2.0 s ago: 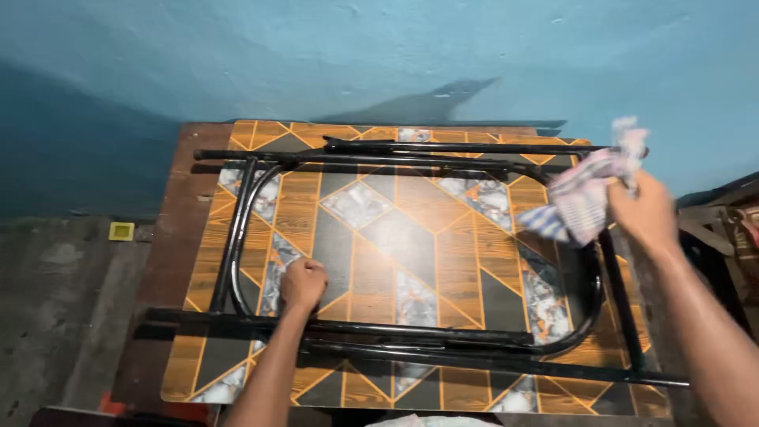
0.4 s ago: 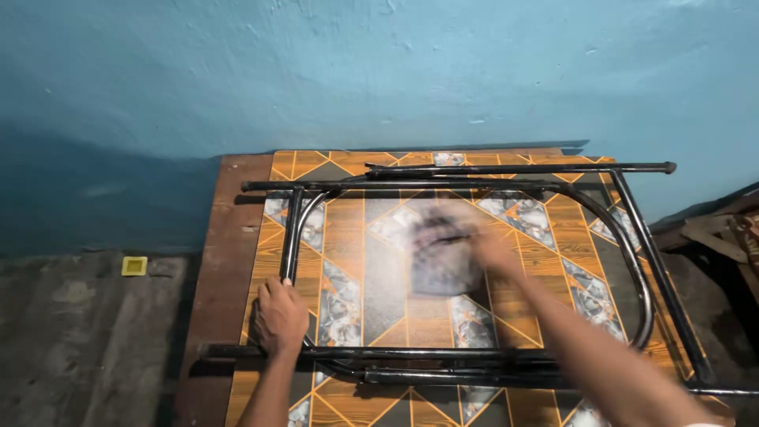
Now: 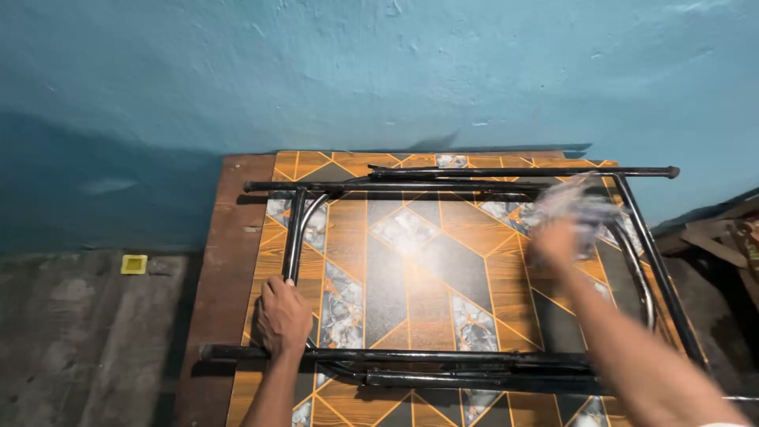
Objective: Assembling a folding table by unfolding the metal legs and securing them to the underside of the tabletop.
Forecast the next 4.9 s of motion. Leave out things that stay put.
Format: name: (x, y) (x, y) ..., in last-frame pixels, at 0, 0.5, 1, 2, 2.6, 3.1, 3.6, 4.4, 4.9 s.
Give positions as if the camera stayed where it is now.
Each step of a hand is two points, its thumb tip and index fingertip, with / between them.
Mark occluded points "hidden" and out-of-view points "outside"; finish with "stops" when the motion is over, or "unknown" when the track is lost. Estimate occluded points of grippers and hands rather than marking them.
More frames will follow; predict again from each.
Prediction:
checkered cloth: (572, 213) (365, 313) (574, 284) (644, 387) outside outside outside outside outside
left hand: (291, 281)/(283, 281) (297, 283)/(280, 283) (302, 284)/(286, 285) (425, 342)/(395, 317) (376, 401)/(359, 349) (226, 394)/(217, 385) (176, 411)/(195, 409) outside (316, 346)/(307, 343)
right hand: (531, 229)/(545, 226) (398, 302)/(398, 292) (585, 285)/(581, 275) (545, 332)/(537, 319) (391, 377)/(371, 359) (284, 411)/(285, 391) (286, 405)/(287, 393) outside (436, 372)/(431, 364)

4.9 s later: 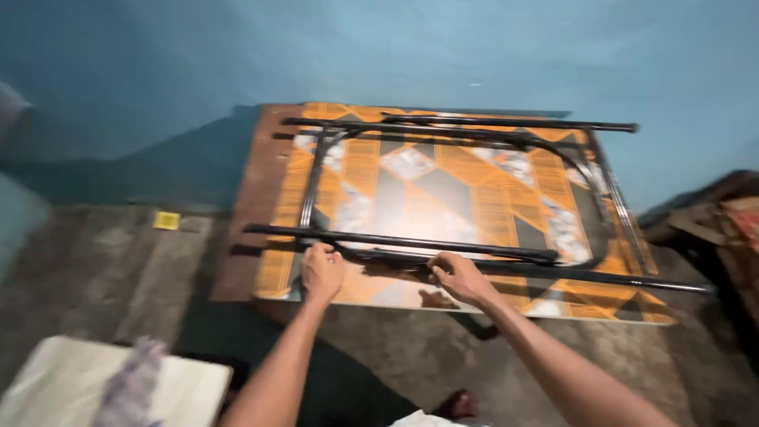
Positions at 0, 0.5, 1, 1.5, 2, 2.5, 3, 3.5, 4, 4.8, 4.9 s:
black metal folding leg frame: (457, 196) (453, 194) (459, 194) (451, 190) (440, 180) (443, 174) (444, 175) (448, 185) (444, 194) (445, 188) (445, 187)
left hand: (336, 251)/(328, 249) (351, 245)/(343, 241) (293, 223)/(276, 234) (290, 219)/(299, 217) (274, 194)/(278, 194) (273, 190)/(278, 193) (374, 207)/(368, 218) (437, 228)/(432, 222) (465, 292)/(466, 284) (541, 306)/(544, 269) (549, 313)/(543, 268)
right hand: (434, 268)/(430, 266) (473, 253)/(470, 254) (433, 251)/(438, 249) (408, 253)/(422, 248) (402, 246)/(412, 240) (401, 244)/(417, 241) (472, 228)/(475, 233) (605, 260)/(597, 278) (606, 268)/(604, 279) (606, 260)/(598, 266) (605, 259)/(598, 264)

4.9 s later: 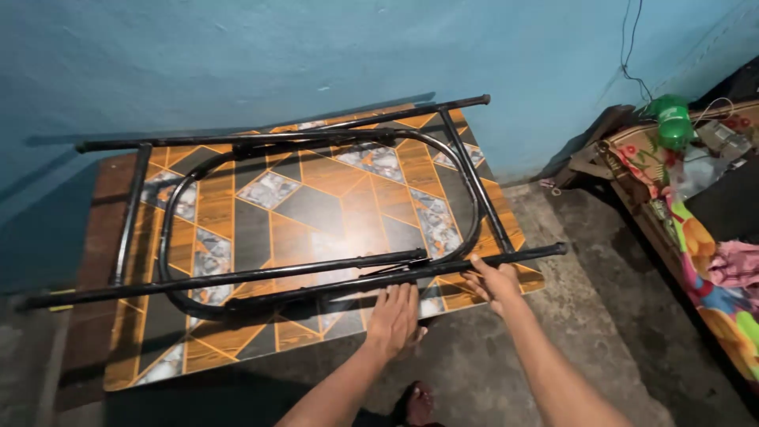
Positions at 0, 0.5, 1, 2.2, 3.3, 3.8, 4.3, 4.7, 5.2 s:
black metal folding leg frame: (318, 213) (316, 211) (319, 212) (280, 217) (313, 197) (300, 194) (278, 187) (257, 185) (241, 182)
left hand: (425, 333)/(411, 287) (412, 313)/(411, 294) (411, 313)/(412, 285) (318, 268)/(317, 255) (354, 260)/(345, 258) (330, 258)/(335, 252) (253, 249)/(249, 256) (197, 235)/(166, 251) (110, 234)/(83, 257)
right hand: (475, 257)/(472, 262) (474, 257)/(475, 259) (481, 246)/(485, 250) (346, 273)/(346, 261) (352, 284)/(350, 271) (350, 261)/(355, 248) (365, 272)/(362, 246) (359, 271)/(361, 267) (358, 269)/(361, 262)

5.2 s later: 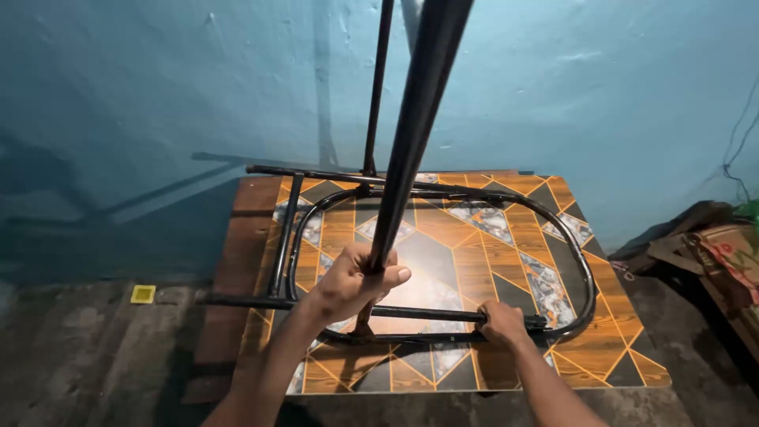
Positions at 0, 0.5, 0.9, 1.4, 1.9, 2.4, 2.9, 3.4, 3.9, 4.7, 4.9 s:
black metal folding leg frame: (421, 231) (405, 238) (401, 236) (389, 233) (381, 227) (385, 238) (405, 228) (396, 212) (409, 212) (420, 198) (420, 197)
left hand: (404, 275)/(372, 290) (369, 273)/(343, 293) (365, 264)/(338, 289) (327, 234)/(330, 263) (316, 235)/(319, 261) (319, 235)/(317, 247) (296, 254)/(299, 257) (285, 260)/(294, 259) (274, 265)/(273, 261) (260, 268)/(262, 262) (264, 265)/(267, 261)
right hand: (479, 326)/(481, 320) (477, 327)/(479, 322) (468, 328)/(462, 320) (352, 313)/(339, 311) (343, 310)/(334, 301) (341, 310)/(334, 295) (351, 298)/(356, 292) (356, 283)/(364, 278) (393, 259)/(393, 254) (427, 244)/(423, 243) (423, 244)/(420, 242)

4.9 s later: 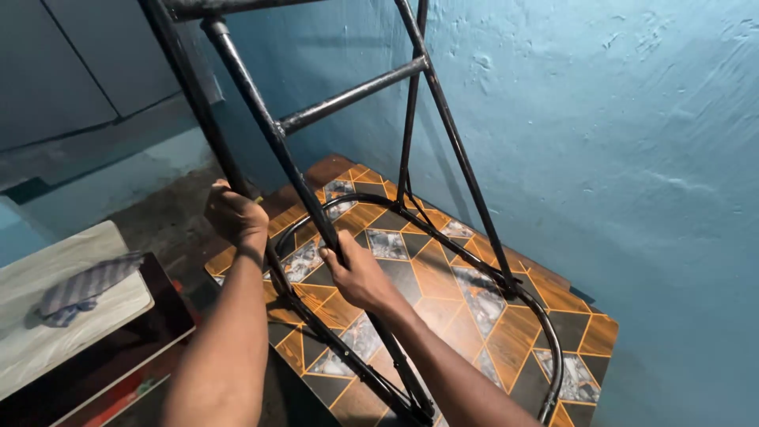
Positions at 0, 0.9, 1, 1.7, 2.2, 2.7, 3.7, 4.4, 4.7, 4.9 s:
black metal folding leg frame: (377, 223) (366, 216) (368, 220) (399, 202) (403, 201) (417, 206) (414, 209) (408, 206) (420, 204) (435, 203)
left hand: (219, 185)/(235, 189) (238, 182)/(252, 199) (237, 185)/(250, 196) (321, 211)/(308, 215) (353, 248)/(328, 222) (327, 264)/(299, 241) (365, 280)/(339, 277) (327, 290)/(307, 283) (335, 264)/(324, 258) (389, 225)/(381, 221)
right hand: (323, 250)/(331, 250) (332, 249)/(340, 243) (334, 247)/(343, 247) (339, 244)/(345, 232) (346, 263)/(348, 236) (383, 303)/(382, 283) (490, 246)/(479, 237) (428, 285)/(412, 280) (417, 303)/(400, 290) (437, 258)/(424, 246)

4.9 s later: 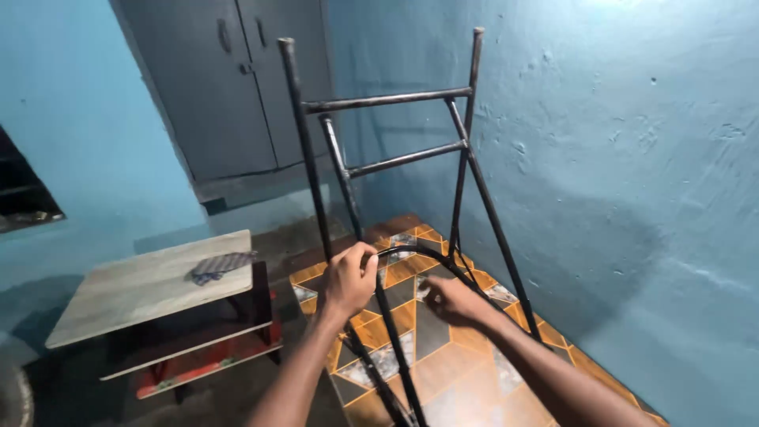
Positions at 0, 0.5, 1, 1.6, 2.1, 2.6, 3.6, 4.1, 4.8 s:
black metal folding leg frame: (413, 247) (420, 217) (411, 190) (411, 192) (413, 194) (415, 196) (439, 198) (462, 201) (475, 230)
left hand: (374, 256)/(371, 253) (448, 158)/(436, 148) (461, 127)/(429, 130) (459, 139)/(432, 146) (464, 137)/(439, 144) (470, 133)/(446, 138) (475, 136)/(459, 133) (500, 132)/(483, 128) (368, 150)/(366, 178)
right hand: (430, 302)/(422, 291) (484, 163)/(480, 162) (466, 87)/(469, 91) (442, 60)/(450, 64) (439, 59)/(447, 62) (437, 64)/(444, 67) (468, 94)/(467, 108) (496, 82)/(492, 96) (524, 82)/(516, 102)

